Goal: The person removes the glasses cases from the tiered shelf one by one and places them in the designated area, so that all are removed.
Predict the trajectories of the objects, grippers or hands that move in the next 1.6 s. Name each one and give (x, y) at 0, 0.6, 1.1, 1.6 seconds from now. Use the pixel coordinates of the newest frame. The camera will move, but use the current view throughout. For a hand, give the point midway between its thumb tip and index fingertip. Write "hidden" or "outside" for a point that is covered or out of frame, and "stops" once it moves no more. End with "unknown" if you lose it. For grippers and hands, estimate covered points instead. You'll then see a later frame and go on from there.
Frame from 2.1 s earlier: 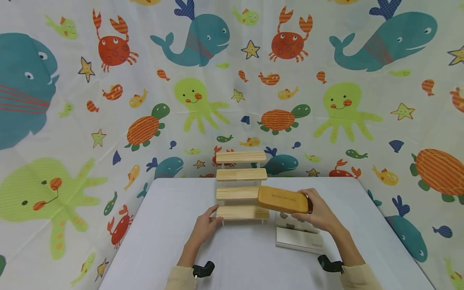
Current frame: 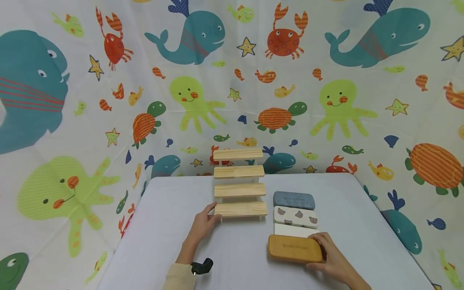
mustard yellow glasses case: (295, 249) (298, 258) stops
right hand: (302, 253) (305, 262) stops

